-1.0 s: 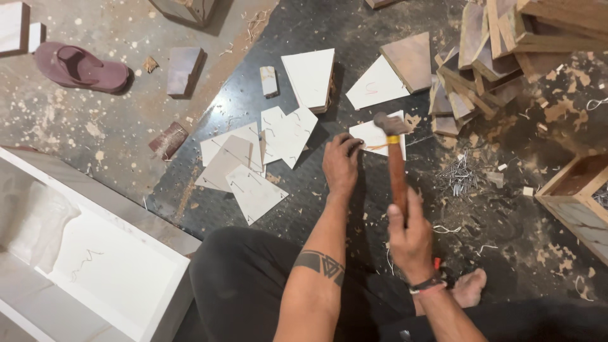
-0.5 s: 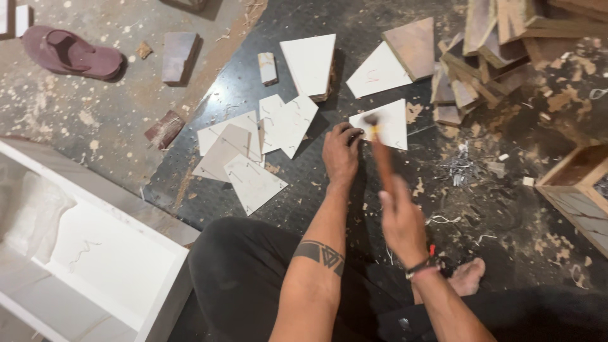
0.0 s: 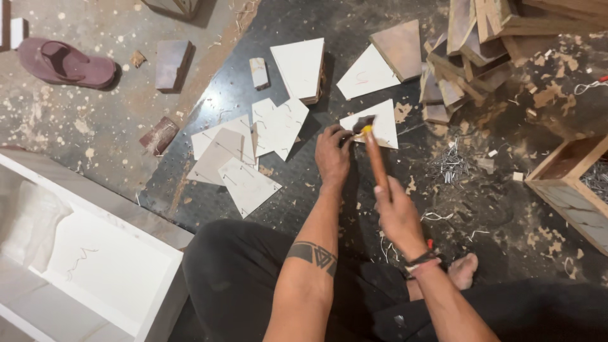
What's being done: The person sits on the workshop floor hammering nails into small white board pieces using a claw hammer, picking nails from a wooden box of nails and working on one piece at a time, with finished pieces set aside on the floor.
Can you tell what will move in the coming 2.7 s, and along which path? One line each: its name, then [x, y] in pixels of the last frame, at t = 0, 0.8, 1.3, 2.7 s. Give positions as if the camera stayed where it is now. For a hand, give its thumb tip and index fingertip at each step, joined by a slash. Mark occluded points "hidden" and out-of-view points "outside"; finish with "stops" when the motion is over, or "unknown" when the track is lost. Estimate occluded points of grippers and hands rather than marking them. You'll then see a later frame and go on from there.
claw hammer with wooden handle: [377, 163] [444, 161] [449, 161] [458, 171]
white trapezoid board piece: [378, 124] [333, 142] [365, 131] [354, 132]
left hand: [351, 138]/[349, 132] [356, 150]/[335, 132] [368, 158]/[372, 138] [388, 154]/[384, 148]
right hand: [378, 188]/[381, 178] [435, 174]/[427, 166] [439, 174]/[430, 166] [457, 180]/[436, 175]

